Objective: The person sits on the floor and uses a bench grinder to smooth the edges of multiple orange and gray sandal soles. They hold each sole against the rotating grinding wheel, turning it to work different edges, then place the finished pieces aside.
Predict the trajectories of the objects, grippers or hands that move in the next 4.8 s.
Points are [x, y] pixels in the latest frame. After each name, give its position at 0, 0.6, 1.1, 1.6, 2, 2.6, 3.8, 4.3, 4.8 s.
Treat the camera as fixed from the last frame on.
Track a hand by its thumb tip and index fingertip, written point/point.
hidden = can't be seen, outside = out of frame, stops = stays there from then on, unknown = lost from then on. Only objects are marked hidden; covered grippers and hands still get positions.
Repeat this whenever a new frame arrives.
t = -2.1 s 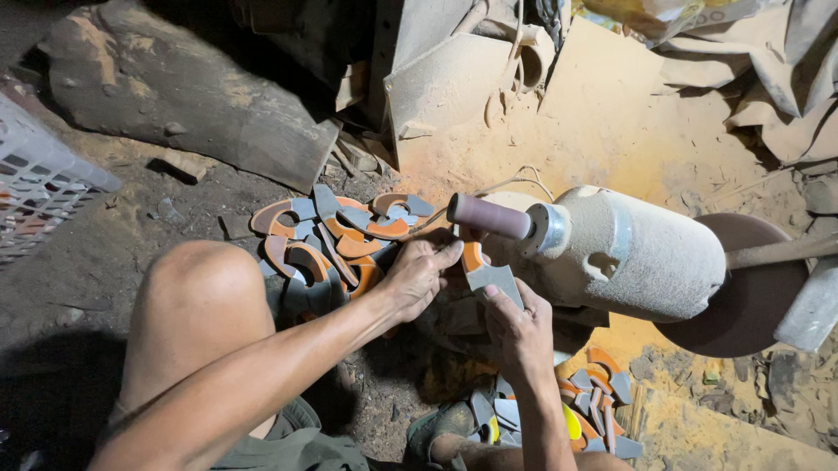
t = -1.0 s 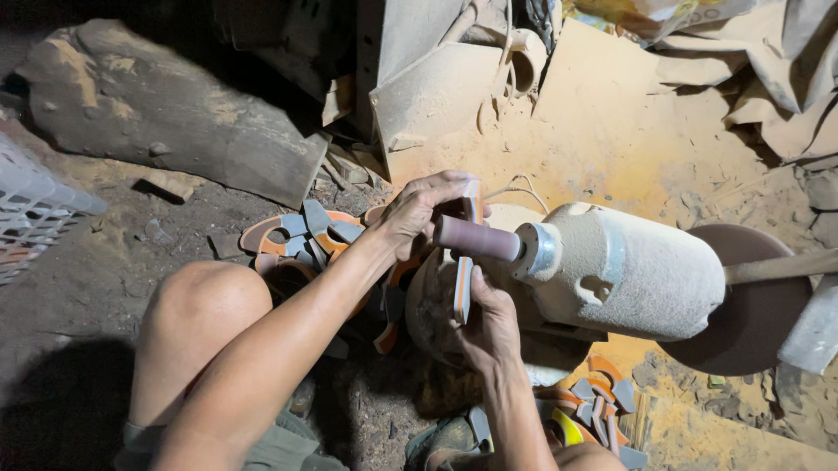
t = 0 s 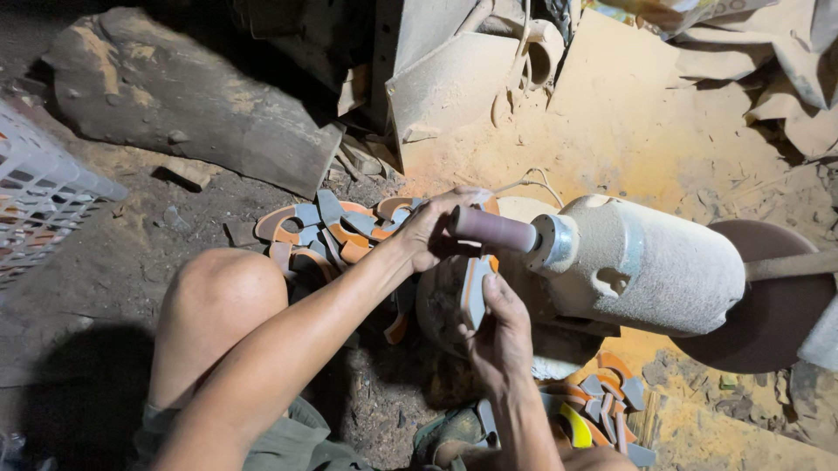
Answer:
curved orange and gray sole piece: [479, 264] [482, 260] [472, 259] [473, 285] [477, 255] [463, 300] [461, 270] [496, 202] [502, 204]
left hand: [468, 197]/[481, 195] [464, 180]/[483, 178] [467, 187]/[481, 184] [462, 242]/[475, 241] [466, 184]/[482, 198] [456, 261]/[462, 280] [460, 227]/[464, 236] [457, 239]/[475, 227] [473, 231]/[480, 221]
right hand: [492, 279]/[474, 273] [499, 265]/[478, 273] [483, 269]/[463, 267] [484, 303]/[465, 300] [485, 273]/[472, 262] [475, 287]/[442, 298] [431, 294]/[443, 312] [448, 259]/[448, 268] [454, 257]/[448, 270]

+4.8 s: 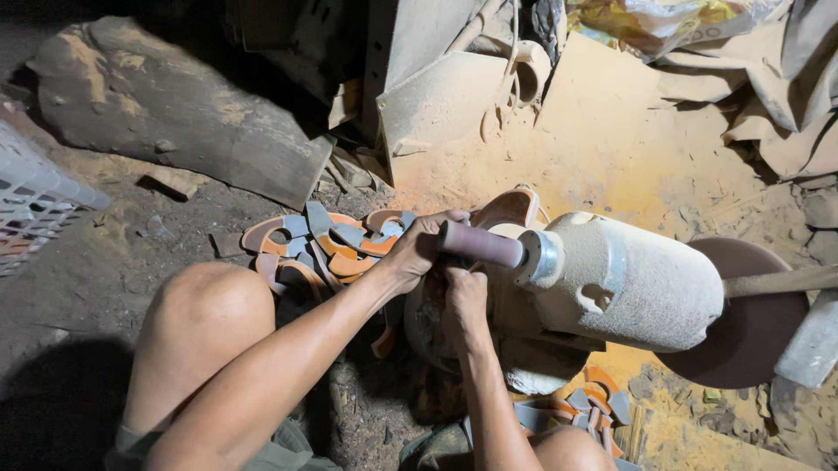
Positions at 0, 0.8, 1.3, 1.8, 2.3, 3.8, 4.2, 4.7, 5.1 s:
curved orange and gray sole piece: [495, 216] [468, 238] [471, 217] [474, 219] [471, 254] [477, 255] [478, 256] [476, 269] [452, 285]
left hand: [466, 240]/[473, 231] [454, 242]/[466, 238] [458, 243]/[468, 236] [459, 245]/[469, 236] [453, 258]/[458, 255] [472, 217]/[485, 216] [468, 222]/[481, 218] [467, 249]/[473, 258] [444, 272]/[450, 271]
right hand: [448, 267]/[442, 279] [452, 263]/[463, 272] [458, 267]/[460, 266] [459, 270]/[464, 272] [434, 275]/[438, 283] [452, 267]/[457, 283] [452, 269]/[452, 283] [446, 286]/[449, 304] [427, 310]/[430, 325]

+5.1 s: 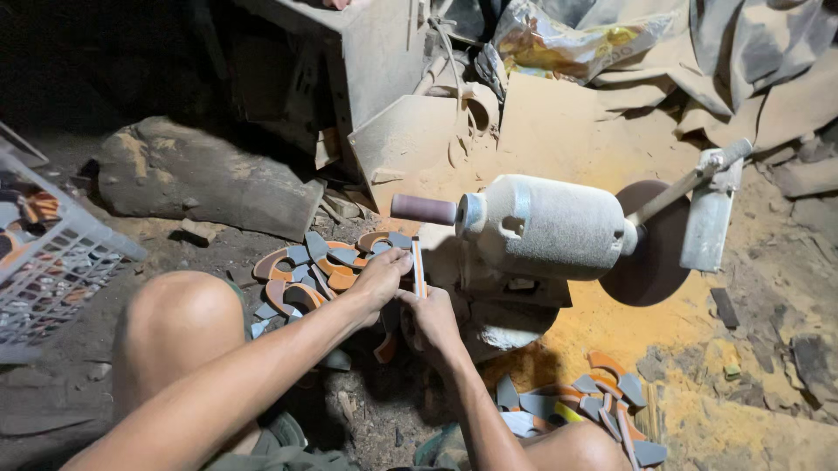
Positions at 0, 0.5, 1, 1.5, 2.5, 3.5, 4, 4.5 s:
curved orange and gray sole piece: [418, 268] [428, 271] [430, 256] [434, 255] [436, 247] [422, 231] [422, 259] [435, 234]
left hand: [408, 258]/[416, 259] [369, 270]/[375, 276] [400, 253]/[403, 257] [423, 248]/[432, 251] [423, 232]/[429, 213] [406, 196]/[412, 197] [413, 244]/[426, 254] [419, 210]/[430, 207]
right hand: [399, 293]/[405, 306] [406, 288]/[418, 303] [409, 278]/[415, 293] [406, 260]/[413, 278] [412, 255]/[419, 270] [402, 238]/[410, 249] [399, 274]/[404, 294] [419, 246]/[432, 261]

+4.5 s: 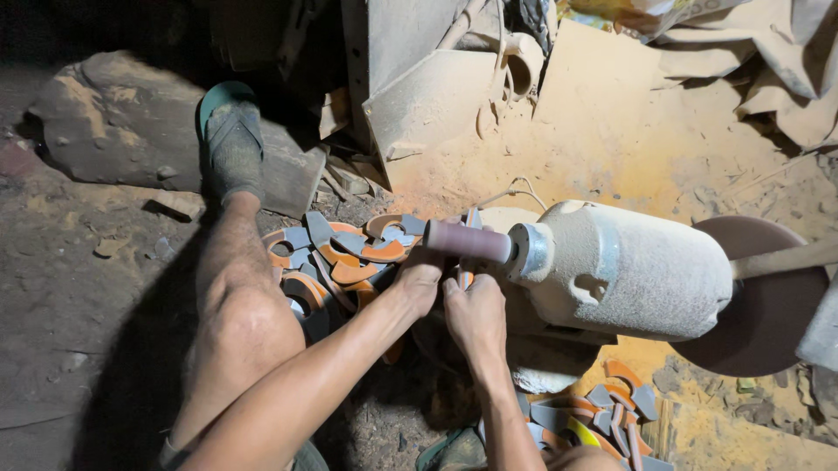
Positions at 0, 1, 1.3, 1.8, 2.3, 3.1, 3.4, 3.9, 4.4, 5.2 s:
curved orange and gray sole piece: [467, 264] [449, 315] [460, 305] [461, 284] [460, 325] [467, 315] [466, 298] [470, 328] [454, 329] [463, 281]
left hand: [450, 231]/[463, 228] [440, 267]/[447, 286] [448, 245]/[462, 243] [444, 220]/[460, 226] [452, 278]/[463, 286] [462, 264]/[471, 277] [459, 227]/[470, 243] [462, 276]/[475, 286] [460, 279]/[469, 286] [443, 222]/[456, 220]
right hand: [450, 280]/[462, 296] [466, 284]/[444, 296] [465, 272]/[453, 289] [471, 265]/[455, 282] [479, 297]/[458, 314] [488, 278]/[466, 286] [482, 271]/[469, 274] [488, 289]/[468, 312] [468, 313]/[445, 328] [466, 272]/[449, 281]

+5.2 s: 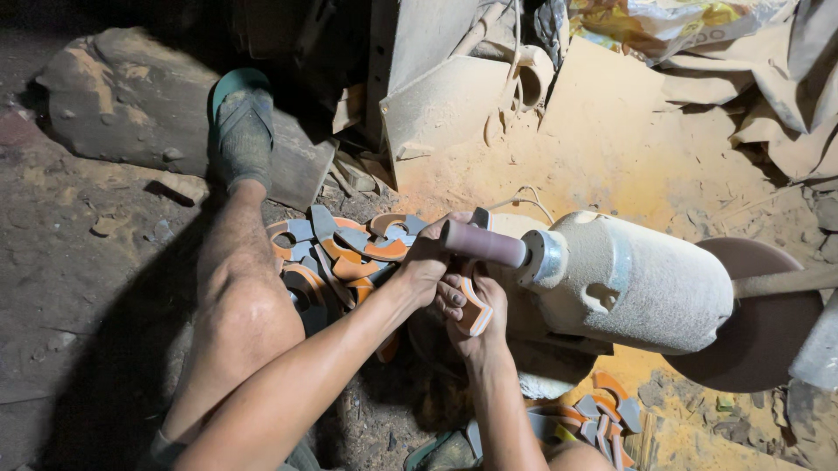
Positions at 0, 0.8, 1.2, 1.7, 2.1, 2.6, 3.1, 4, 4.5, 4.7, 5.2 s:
curved orange and gray sole piece: [471, 281] [457, 334] [445, 332] [435, 337] [431, 360] [443, 399] [435, 413] [488, 435] [532, 453] stops
curved orange and gray sole piece: hidden hidden hidden hidden hidden hidden hidden [346, 330] [446, 386] [434, 340] [463, 305]
left hand: [458, 222]/[471, 221] [471, 280]/[485, 283] [459, 267]/[468, 276] [437, 279]/[435, 282] [422, 284]/[423, 279] [385, 329]/[384, 319] [400, 283]/[396, 269] [332, 319]/[346, 319] [443, 400]/[453, 380] [453, 340]/[457, 321] [459, 292]/[471, 282]
right hand: [475, 273]/[458, 281] [468, 313]/[452, 315] [446, 317]/[450, 308] [446, 367]/[449, 300] [439, 371]/[435, 333] [456, 435]/[436, 376] [438, 442]/[431, 398] outside/[574, 455] [440, 408]/[449, 379] [464, 355]/[502, 309] [432, 345]/[436, 312]

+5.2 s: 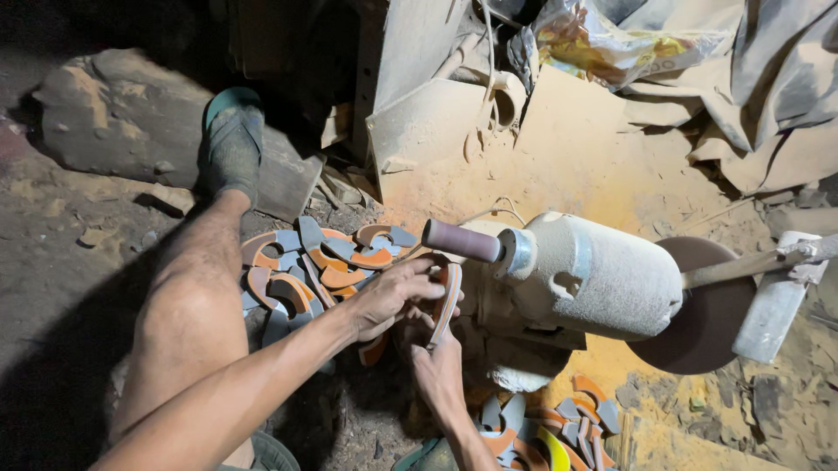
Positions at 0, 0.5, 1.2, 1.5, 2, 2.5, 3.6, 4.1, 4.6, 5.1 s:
curved orange and gray sole piece: [445, 302] [453, 297] [452, 299] [456, 287] [469, 243] [456, 306] [444, 304] [452, 270] [455, 267] [444, 310]
left hand: [440, 288]/[452, 279] [456, 274]/[466, 293] [442, 274]/[456, 280] [446, 244]/[453, 243] [460, 207]/[470, 213] [445, 267]/[457, 268] [448, 273]/[459, 268] [448, 223]/[448, 231] [450, 222]/[450, 230] [447, 276]/[456, 275]
right hand: [417, 343]/[420, 311] [432, 336]/[433, 313] [430, 327]/[436, 304] [438, 305]/[442, 315] [451, 284]/[448, 293] [435, 326]/[440, 329] [401, 323]/[411, 312] [429, 300]/[421, 300] [426, 298]/[420, 298] [399, 328]/[402, 330]

